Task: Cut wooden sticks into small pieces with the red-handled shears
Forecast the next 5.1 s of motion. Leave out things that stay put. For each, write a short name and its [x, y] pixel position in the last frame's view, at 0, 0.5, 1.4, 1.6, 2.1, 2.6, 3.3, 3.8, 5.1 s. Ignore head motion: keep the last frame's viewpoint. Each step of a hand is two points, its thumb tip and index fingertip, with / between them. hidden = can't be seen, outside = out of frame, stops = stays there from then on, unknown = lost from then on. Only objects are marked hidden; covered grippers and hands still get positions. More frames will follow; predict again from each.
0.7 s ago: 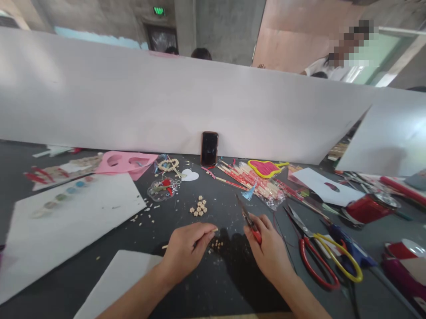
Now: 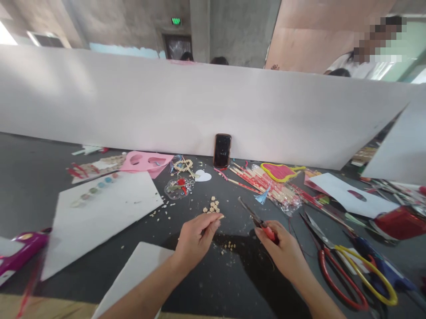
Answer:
red-handled shears: [263, 227] [259, 237] [248, 239] [247, 239] [247, 246] stops
left hand: [217, 222]/[223, 217] [214, 219]/[220, 215] [214, 216]/[221, 223] [214, 216]/[219, 226] [217, 220]/[223, 228] [220, 223]/[224, 224] [219, 223]/[226, 232] [218, 223]/[223, 226] [218, 224]/[223, 228]
right hand: [259, 229]/[262, 235] [254, 245]/[248, 237] [248, 248]/[243, 236] [246, 249]/[244, 242] [246, 253]/[244, 228] [251, 252]/[247, 234] [251, 254]/[245, 234] [252, 251]/[246, 232] [253, 251]/[245, 228]

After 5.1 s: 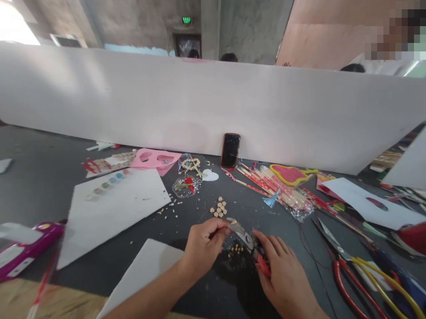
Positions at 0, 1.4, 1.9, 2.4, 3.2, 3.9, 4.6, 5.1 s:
red-handled shears: [256, 252] [267, 228] [267, 228] [267, 228] [267, 228] [267, 228] [267, 228] [282, 219]
thin wooden stick: [216, 232] [211, 235] [208, 228] [209, 227] [209, 226] [206, 225] [212, 226] [212, 227]
left hand: [227, 227]/[231, 232] [232, 234]/[235, 237] [228, 223]/[230, 230] unknown
right hand: [262, 258]/[253, 233] [270, 196]/[263, 187] [243, 165]/[246, 161] [241, 164]/[245, 161] [255, 206]/[250, 206] [269, 233]/[263, 231] [273, 231]/[276, 237] [286, 223]/[280, 222]

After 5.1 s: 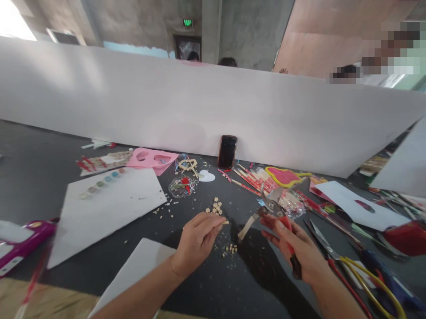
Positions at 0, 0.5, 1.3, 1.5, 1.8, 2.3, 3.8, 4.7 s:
red-handled shears: [274, 219] [281, 217] [244, 238] [243, 240] [242, 240] [244, 242] [244, 247] [244, 248]
left hand: [218, 225]/[227, 222] [216, 220]/[223, 216] [217, 217]/[224, 219] [218, 220]/[226, 222] [217, 220]/[226, 226] [218, 220]/[226, 229] [222, 228]/[229, 229] [217, 231]/[229, 236]
right hand: [278, 223]/[273, 222] [274, 242]/[270, 229] [257, 259]/[243, 250] [256, 259]/[243, 252] [256, 259]/[242, 252] [257, 261]/[244, 255] [255, 258]/[243, 230] [252, 255]/[242, 227]

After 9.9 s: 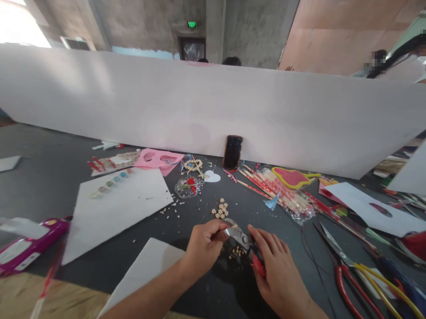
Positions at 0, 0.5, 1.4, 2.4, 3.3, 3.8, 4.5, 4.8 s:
red-handled shears: [251, 250] [251, 252] [251, 253] [276, 221] [275, 225] stops
left hand: [223, 232]/[231, 236] [224, 231]/[232, 237] [226, 234]/[233, 239] [232, 234]/[232, 239] stops
right hand: [261, 258]/[248, 226] [260, 263]/[247, 235] [261, 262]/[248, 230] [274, 227]/[281, 215] [218, 178]/[221, 175] [235, 200]/[237, 201] [260, 240]/[254, 243] [254, 247]/[250, 250]

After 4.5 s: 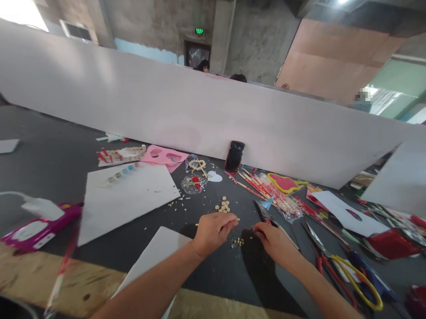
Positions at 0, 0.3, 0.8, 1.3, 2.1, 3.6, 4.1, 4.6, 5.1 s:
red-handled shears: [268, 222] [268, 222] [267, 222] [267, 222] [284, 209] [250, 233] [251, 236] stops
thin wooden stick: [218, 222] [219, 224] [220, 226] [222, 225] [213, 211] [224, 217] [224, 217] stops
left hand: [235, 222]/[237, 221] [237, 224]/[239, 224] [238, 227]/[239, 226] [236, 227]/[240, 226] [222, 206]/[226, 205] [232, 215]/[237, 217] [233, 215]/[238, 221] [235, 218]/[240, 223] [235, 218]/[238, 222]
right hand: [257, 233]/[252, 235] [252, 238]/[249, 241] [274, 220]/[266, 218] [269, 226]/[274, 229] [282, 216]/[279, 216] [261, 239]/[253, 238] [259, 242]/[252, 236] [262, 247]/[252, 226] [261, 246]/[250, 221]

